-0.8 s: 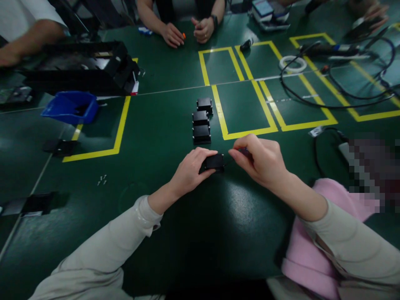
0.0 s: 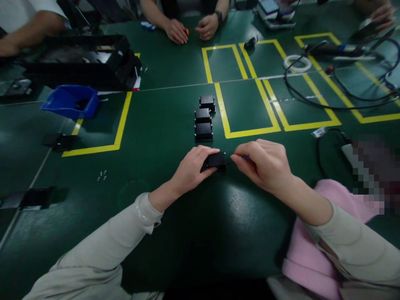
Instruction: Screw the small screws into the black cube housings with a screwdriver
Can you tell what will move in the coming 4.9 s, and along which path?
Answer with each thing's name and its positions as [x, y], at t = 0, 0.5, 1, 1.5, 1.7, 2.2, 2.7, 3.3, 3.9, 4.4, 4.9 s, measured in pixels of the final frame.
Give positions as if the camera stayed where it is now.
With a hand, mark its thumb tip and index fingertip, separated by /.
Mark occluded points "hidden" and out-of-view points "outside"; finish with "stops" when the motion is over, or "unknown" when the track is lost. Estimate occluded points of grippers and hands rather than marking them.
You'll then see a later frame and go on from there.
black cube housing: [215, 161] [216, 160] [215, 161] [210, 157] stops
screwdriver with dark red handle: [242, 157] [244, 154] [244, 155] [243, 150] [243, 148] [243, 148] [243, 147] [244, 148] [245, 149] [246, 152] [244, 154]
left hand: [216, 168]/[219, 153] [216, 168]/[217, 151] [216, 168]/[220, 155] [210, 163]/[216, 151] [209, 163]/[216, 151] [208, 163]/[218, 153] [211, 164]/[217, 152] stops
right hand: [232, 156]/[236, 160] [237, 152]/[236, 153] [241, 150]/[238, 151] [241, 143]/[245, 149] [240, 141]/[247, 149] [242, 141]/[242, 144] [240, 139]/[241, 144] [245, 139]/[247, 147] [248, 143]/[247, 147] [244, 145]/[249, 150] [244, 150]/[243, 150]

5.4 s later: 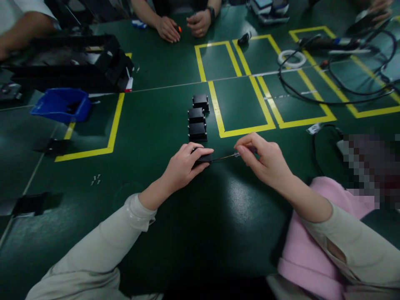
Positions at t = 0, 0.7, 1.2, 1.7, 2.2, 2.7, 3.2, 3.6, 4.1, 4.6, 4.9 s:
right hand: [238, 149]/[236, 151] [237, 147]/[242, 154] [238, 149]/[242, 155] [237, 151]/[242, 158] [235, 145]/[242, 151] [236, 145]/[242, 151] [237, 146]/[241, 149] [235, 150]/[242, 155] stops

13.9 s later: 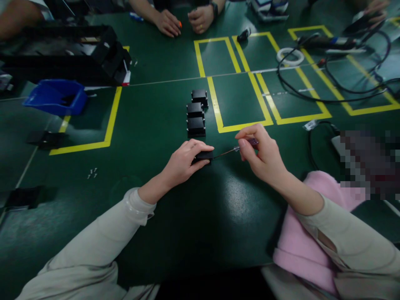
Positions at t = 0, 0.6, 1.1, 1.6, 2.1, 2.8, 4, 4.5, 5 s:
right hand: [238, 141]/[238, 142] [237, 142]/[239, 145] [237, 144]/[237, 146] [235, 145]/[238, 147] [237, 144]/[237, 143] [237, 144]/[238, 142] [236, 136]/[238, 138] [234, 129]/[236, 132] [233, 133]/[237, 135]

